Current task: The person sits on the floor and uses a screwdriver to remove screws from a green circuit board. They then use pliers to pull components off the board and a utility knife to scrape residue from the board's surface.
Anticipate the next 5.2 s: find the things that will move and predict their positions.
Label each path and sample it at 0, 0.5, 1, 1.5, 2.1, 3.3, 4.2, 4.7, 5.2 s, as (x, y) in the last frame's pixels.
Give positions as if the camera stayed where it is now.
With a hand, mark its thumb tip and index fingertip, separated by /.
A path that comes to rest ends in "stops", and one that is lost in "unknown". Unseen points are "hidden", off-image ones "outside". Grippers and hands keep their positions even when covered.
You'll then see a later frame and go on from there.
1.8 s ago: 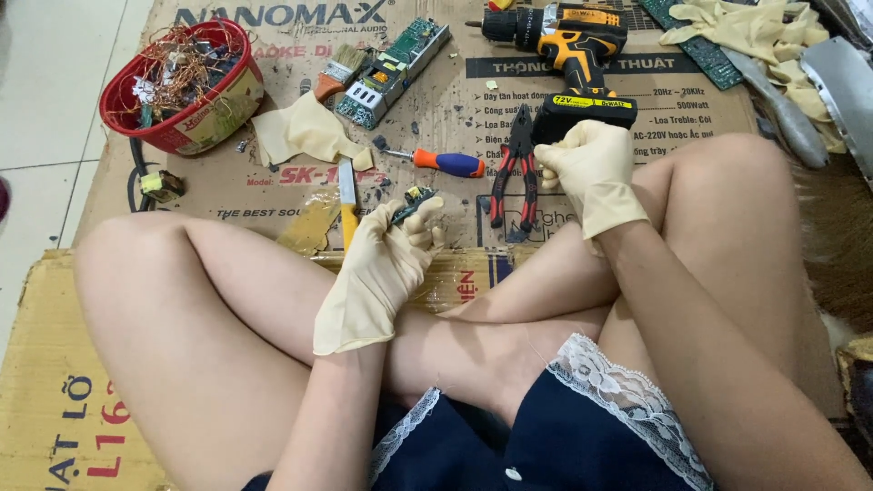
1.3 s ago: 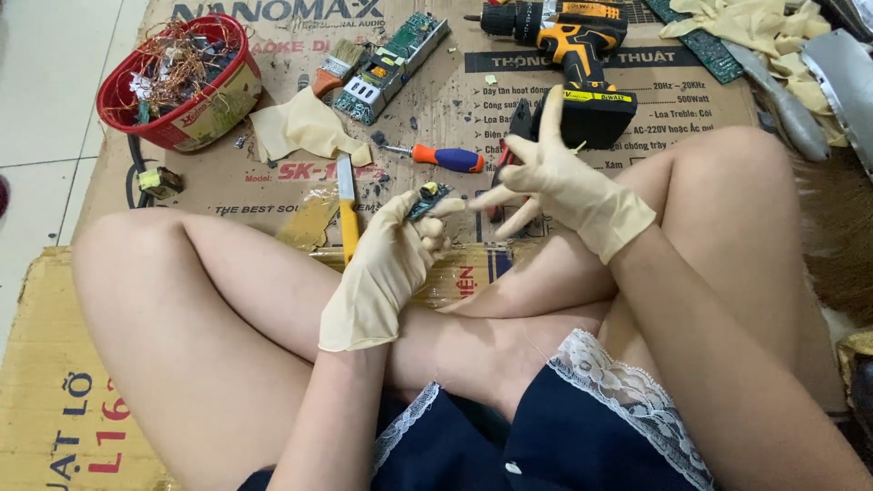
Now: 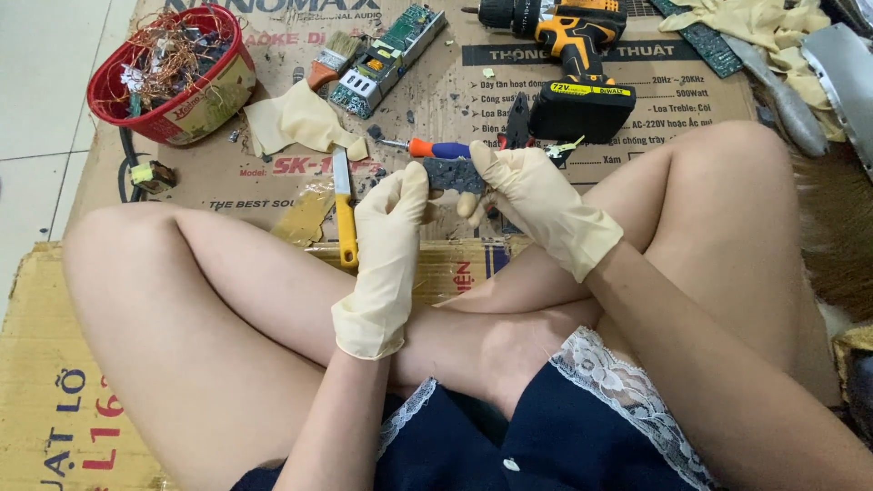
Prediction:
small dark green circuit board: (452, 175) (444, 173) (398, 191) (399, 190) (388, 196) (337, 194) (433, 179) (410, 175) (427, 183)
orange and blue screwdriver: (428, 149) (428, 149) (426, 145) (439, 156) (441, 185) stops
yellow-handled knife: (344, 202) (344, 202) (344, 202) (344, 202) (344, 202) (397, 191) (450, 198) stops
yellow and black cordless drill: (573, 46) (573, 46) (573, 46) (573, 46) (560, 57) (585, 68) stops
left hand: (419, 166)/(431, 175) (450, 173)/(444, 178) (390, 186)/(410, 191) (384, 183)/(415, 192) (372, 185)/(408, 193) (324, 184)/(356, 200) (427, 188)/(439, 198) (420, 178)/(431, 201) (432, 194)/(433, 201)
right hand: (478, 150)/(447, 156) (464, 150)/(439, 184) (406, 152)/(415, 130) (426, 161)/(417, 145) (515, 119)/(517, 79) (394, 203)/(394, 201) (460, 208)/(445, 174) (456, 208)/(438, 164) (454, 206)/(435, 155)

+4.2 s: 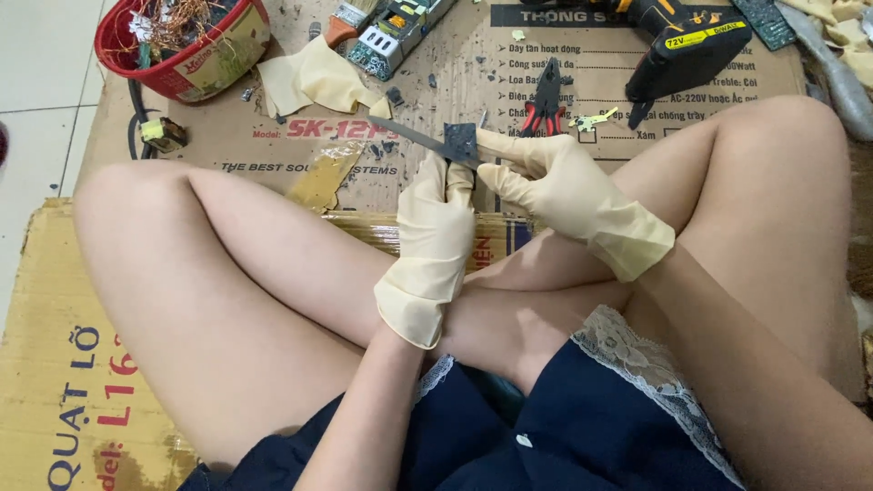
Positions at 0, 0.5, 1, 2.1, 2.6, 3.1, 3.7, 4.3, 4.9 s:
small dark green circuit board: (460, 145) (437, 139) (453, 149) (454, 151) (467, 161) (470, 155) (473, 150) (476, 152) (479, 156)
yellow-handled knife: (480, 165) (479, 171) (482, 167) (479, 171) (482, 131) (480, 155) (482, 146) (484, 144) (490, 150)
left hand: (453, 155)/(465, 166) (447, 143)/(457, 168) (458, 162)/(458, 170) (455, 170)/(471, 175) (464, 167)/(477, 181) (468, 160)/(484, 168) (472, 159)/(477, 153) (488, 167)/(476, 150) (494, 168)/(482, 155)
right hand: (489, 176)/(474, 140) (486, 176)/(468, 128) (484, 173)/(466, 118) (475, 184)/(469, 128) (487, 141)/(481, 116) (488, 165)/(474, 126) (477, 147)/(479, 123) (487, 160)/(469, 156) (473, 160)/(487, 133)

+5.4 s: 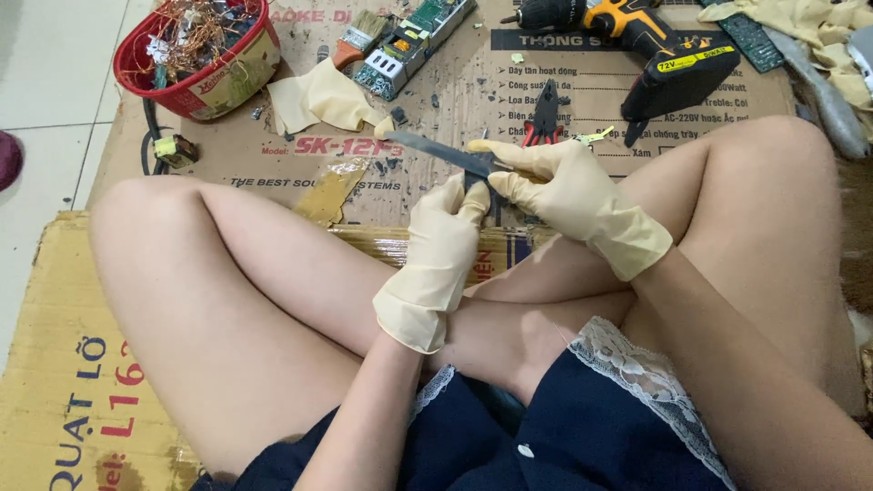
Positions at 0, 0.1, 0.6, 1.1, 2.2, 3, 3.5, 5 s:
small dark green circuit board: (479, 175) (476, 172) (472, 172) (468, 182) (476, 171) (481, 177) (489, 192) (471, 220)
yellow-handled knife: (491, 173) (490, 170) (489, 170) (490, 168) (494, 160) (503, 158) (515, 177) (507, 200)
left hand: (481, 182)/(486, 208) (483, 181)/(487, 194) (480, 183)/(482, 183) (478, 183)/(478, 189) (476, 182)/(475, 168) (482, 190)/(480, 173) (486, 203)/(482, 188) (466, 206)/(474, 211)
right hand: (483, 182)/(478, 143) (487, 178)/(482, 136) (488, 177)/(479, 141) (494, 184)/(481, 146) (496, 172)/(483, 136) (514, 166)/(488, 134) (524, 187)/(503, 160) (518, 208)/(483, 179)

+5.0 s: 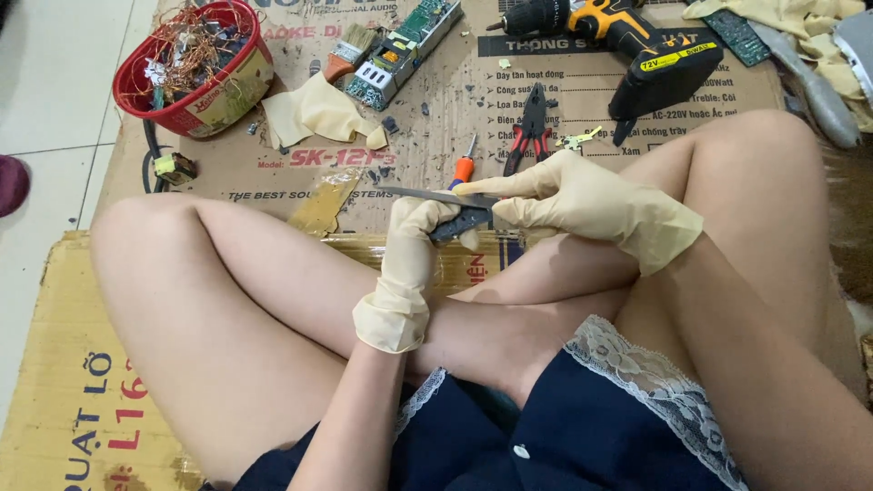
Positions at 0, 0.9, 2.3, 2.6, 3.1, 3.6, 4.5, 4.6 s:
small dark green circuit board: (461, 224) (469, 181) (470, 172) (475, 171) (474, 174) (474, 151) (470, 176) (471, 176)
yellow-handled knife: (494, 203) (520, 144) (501, 190) (493, 196) (492, 200) (491, 175) (484, 199) (483, 198)
left hand: (455, 211)/(464, 215) (464, 190)/(465, 182) (493, 197)/(473, 163) (505, 209)/(482, 173) (505, 208)/(482, 186) (466, 186)/(462, 155) (486, 208)/(466, 186) (476, 210)/(459, 192)
right hand: (504, 211)/(469, 184) (515, 140)/(504, 137) (500, 183)/(471, 135) (502, 198)/(475, 130) (500, 206)/(483, 137) (497, 183)/(480, 121) (488, 209)/(463, 141) (485, 209)/(460, 136)

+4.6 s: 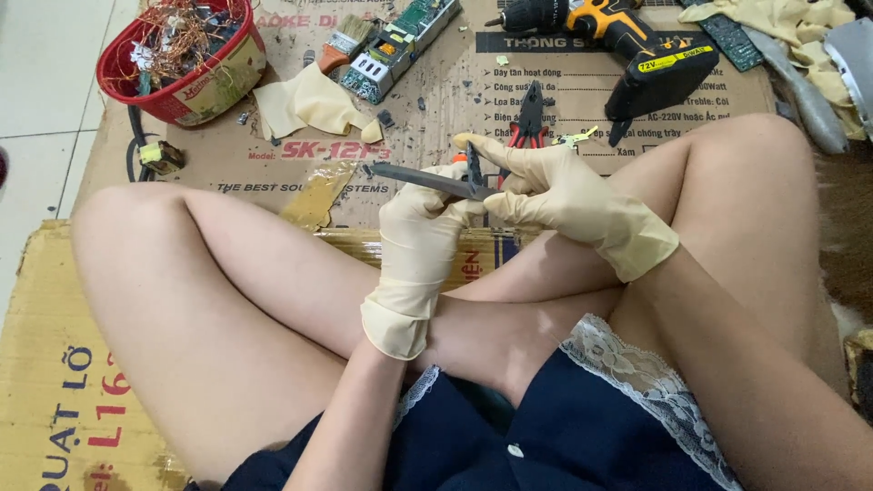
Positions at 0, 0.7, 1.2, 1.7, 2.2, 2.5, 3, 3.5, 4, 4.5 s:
yellow-handled knife: (486, 195) (490, 194) (483, 189) (487, 147) (486, 181) (483, 179) (474, 180) (466, 170) (475, 169) (481, 167)
left hand: (477, 207)/(460, 188) (484, 214)/(467, 192) (488, 206)/(478, 194) (477, 188)/(479, 168) (472, 187)/(459, 145) (472, 189)/(460, 148) (467, 189)/(455, 147) (471, 188)/(458, 150) (478, 186)/(472, 164) (473, 183)/(473, 159)
right hand: (487, 206)/(464, 131) (493, 203)/(470, 140) (488, 209)/(468, 139) (495, 163)/(486, 122) (489, 190)/(477, 132) (488, 189)/(474, 136) (472, 187)/(463, 130) (469, 175)/(465, 135) (471, 177)/(474, 135) (481, 173)/(476, 135)

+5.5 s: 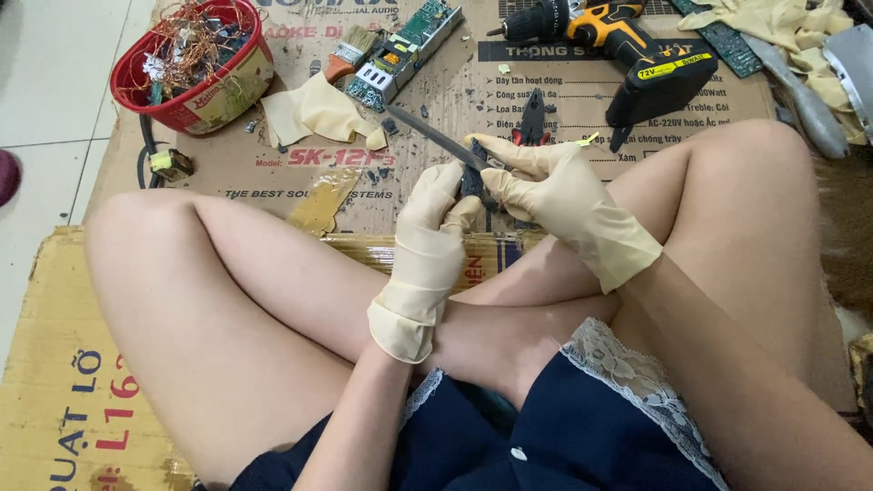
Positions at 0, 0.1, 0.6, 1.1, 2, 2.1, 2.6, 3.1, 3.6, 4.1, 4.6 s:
small dark green circuit board: (472, 172) (476, 173) (468, 166) (463, 170) (460, 164) (461, 167) (459, 167) (461, 166) (450, 157) (436, 163) (426, 166)
yellow-handled knife: (488, 168) (491, 166) (490, 162) (484, 161) (485, 168) (488, 168) (497, 154) (523, 137) (524, 169) (518, 163) (457, 133)
left hand: (487, 198)/(464, 153) (487, 199)/(470, 152) (472, 191)/(466, 154) (464, 190)/(470, 175) (450, 185)/(448, 161) (448, 186)/(444, 163) (455, 181)/(463, 163) (455, 180)/(463, 159) (437, 175)/(436, 148) (420, 177)/(427, 154) (418, 165)/(412, 158)
right hand: (489, 173)/(477, 134) (487, 172)/(478, 137) (486, 164)/(473, 134) (478, 169)/(471, 133) (489, 179)/(476, 132) (485, 175)/(473, 132) (494, 159)/(482, 134) (523, 146)/(516, 125) (515, 156)/(504, 163) (516, 148)/(501, 158) (496, 132)/(489, 133)

